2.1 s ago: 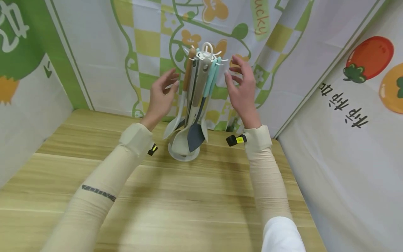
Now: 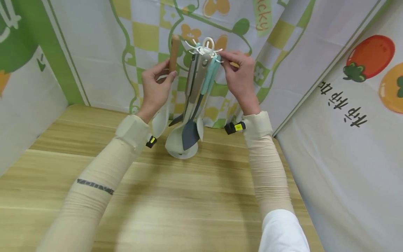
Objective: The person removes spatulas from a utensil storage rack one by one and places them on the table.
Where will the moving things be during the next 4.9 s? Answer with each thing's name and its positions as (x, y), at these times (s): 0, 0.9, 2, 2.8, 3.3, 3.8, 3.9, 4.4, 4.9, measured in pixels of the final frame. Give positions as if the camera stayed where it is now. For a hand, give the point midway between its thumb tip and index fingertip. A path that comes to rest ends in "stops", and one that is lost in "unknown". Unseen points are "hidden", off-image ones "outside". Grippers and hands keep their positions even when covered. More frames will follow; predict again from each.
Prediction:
white spatula with wooden handle: (168, 97) (148, 105) (131, 114) (129, 120) (132, 123) (137, 127) (139, 128) (146, 131) (146, 137)
dark spatula with teal handle: (186, 105) (186, 105) (187, 96) stops
left hand: (170, 67) (152, 74) (133, 81) (132, 88) (134, 91) (138, 96) (139, 96) (145, 101) (149, 106)

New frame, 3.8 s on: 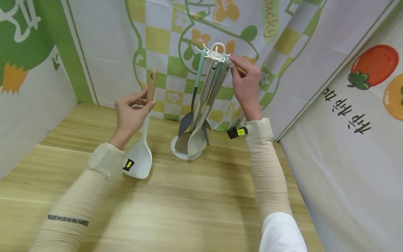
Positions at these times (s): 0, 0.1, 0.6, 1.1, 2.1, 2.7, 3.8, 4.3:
white spatula with wooden handle: (145, 127) (147, 127) (153, 131) (153, 137) (155, 143) (155, 145) stops
left hand: (148, 96) (149, 97) (154, 101) (157, 106) (160, 111) (160, 114) (159, 116) (159, 118)

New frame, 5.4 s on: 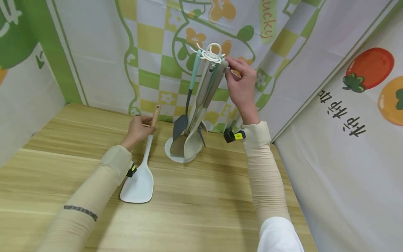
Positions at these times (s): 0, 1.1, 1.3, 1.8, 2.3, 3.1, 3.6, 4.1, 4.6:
left hand: (150, 124) (151, 129) (151, 130) (151, 132) (150, 133) (150, 134) (149, 135) (152, 122) (165, 100)

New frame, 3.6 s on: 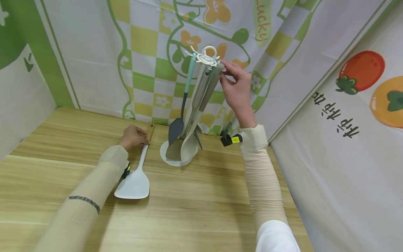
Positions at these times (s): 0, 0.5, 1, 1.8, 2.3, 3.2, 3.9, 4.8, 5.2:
dark spatula with teal handle: (184, 99) (184, 99) (184, 99) (184, 99) (184, 101) (180, 101) (170, 103) (166, 106) (161, 107)
left hand: (144, 139) (147, 125) (160, 103) (179, 85) (186, 83) (182, 80) (175, 78) (167, 84) (160, 85)

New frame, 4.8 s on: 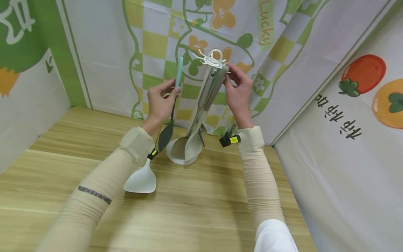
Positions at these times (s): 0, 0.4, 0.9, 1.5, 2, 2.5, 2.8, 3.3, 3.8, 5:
dark spatula with teal handle: (174, 105) (169, 106) (160, 108) (154, 110) (147, 113) (140, 117) (137, 119) (135, 121) (132, 123) (130, 124)
left hand: (175, 84) (169, 85) (160, 84) (154, 85) (147, 88) (140, 91) (136, 92) (135, 95) (133, 96) (130, 97)

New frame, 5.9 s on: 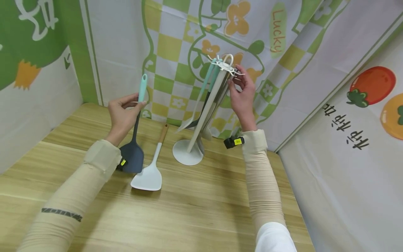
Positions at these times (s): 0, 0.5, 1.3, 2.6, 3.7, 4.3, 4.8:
dark spatula with teal handle: (136, 125) (134, 128) (132, 131) (130, 137) (129, 141) (129, 143) (129, 145)
left hand: (140, 99) (139, 100) (138, 103) (135, 110) (135, 115) (135, 118) (135, 120)
right hand: (226, 74) (226, 74) (225, 74) (233, 70) (232, 72) stops

